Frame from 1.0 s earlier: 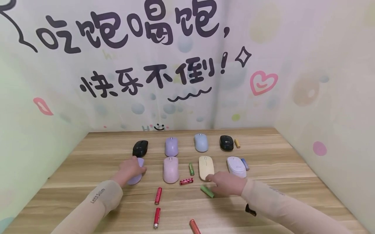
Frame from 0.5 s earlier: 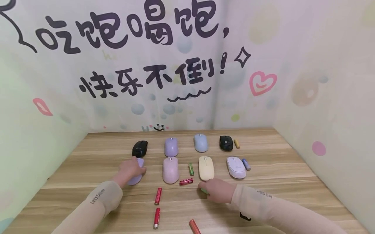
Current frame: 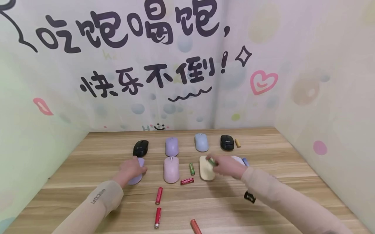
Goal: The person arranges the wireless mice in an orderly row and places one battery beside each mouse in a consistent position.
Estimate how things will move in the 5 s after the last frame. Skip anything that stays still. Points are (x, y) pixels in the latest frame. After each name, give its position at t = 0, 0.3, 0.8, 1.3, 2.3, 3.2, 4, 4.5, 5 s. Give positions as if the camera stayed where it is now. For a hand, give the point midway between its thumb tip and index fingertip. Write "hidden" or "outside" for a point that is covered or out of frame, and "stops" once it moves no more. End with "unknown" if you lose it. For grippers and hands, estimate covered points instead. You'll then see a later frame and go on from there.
light green battery: (212, 161) (221, 129) hidden hidden (210, 143) stops
green and gold battery: (192, 169) (192, 169) (192, 169) (192, 169) (192, 169) (192, 170) hidden hidden (220, 169)
right hand: (209, 164) (215, 133) (212, 143) (210, 142) (213, 138) (191, 169) (187, 166) (215, 157) (216, 165)

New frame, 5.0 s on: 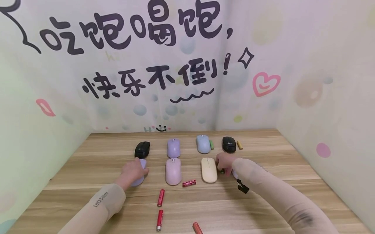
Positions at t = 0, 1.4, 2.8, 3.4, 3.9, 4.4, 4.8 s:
red patterned battery: (189, 183) (189, 183) (189, 183) (186, 182) (190, 182) (188, 157) (186, 140)
right hand: (218, 167) (215, 145) (194, 183) (188, 182) (188, 178) (188, 173) (184, 143)

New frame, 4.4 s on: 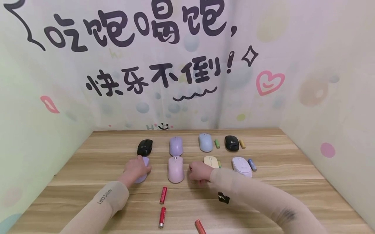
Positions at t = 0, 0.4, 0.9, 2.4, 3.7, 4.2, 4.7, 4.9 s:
red patterned battery: (190, 155) (189, 138) hidden (189, 145) stops
right hand: (190, 172) (187, 142) (189, 145) (194, 229) (190, 167) (189, 160) (190, 162) (192, 156)

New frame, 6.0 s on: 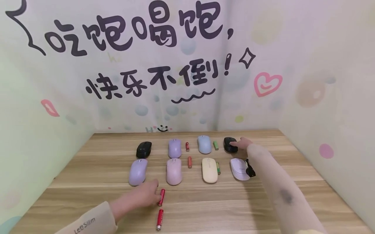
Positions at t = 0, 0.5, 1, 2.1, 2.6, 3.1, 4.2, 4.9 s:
red battery: (161, 197) (162, 194) hidden hidden hidden (160, 149) stops
left hand: (159, 193) (163, 194) (157, 173) (162, 147) (161, 147) (164, 208) (161, 197) (160, 163)

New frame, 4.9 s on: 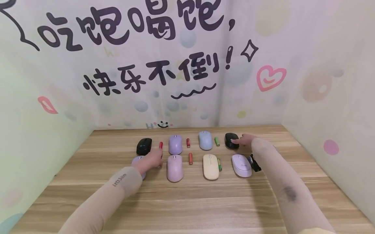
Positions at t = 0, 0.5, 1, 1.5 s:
left hand: (160, 160) (160, 164) (158, 148) (124, 142)
right hand: (237, 139) (236, 139) (237, 138) (255, 144)

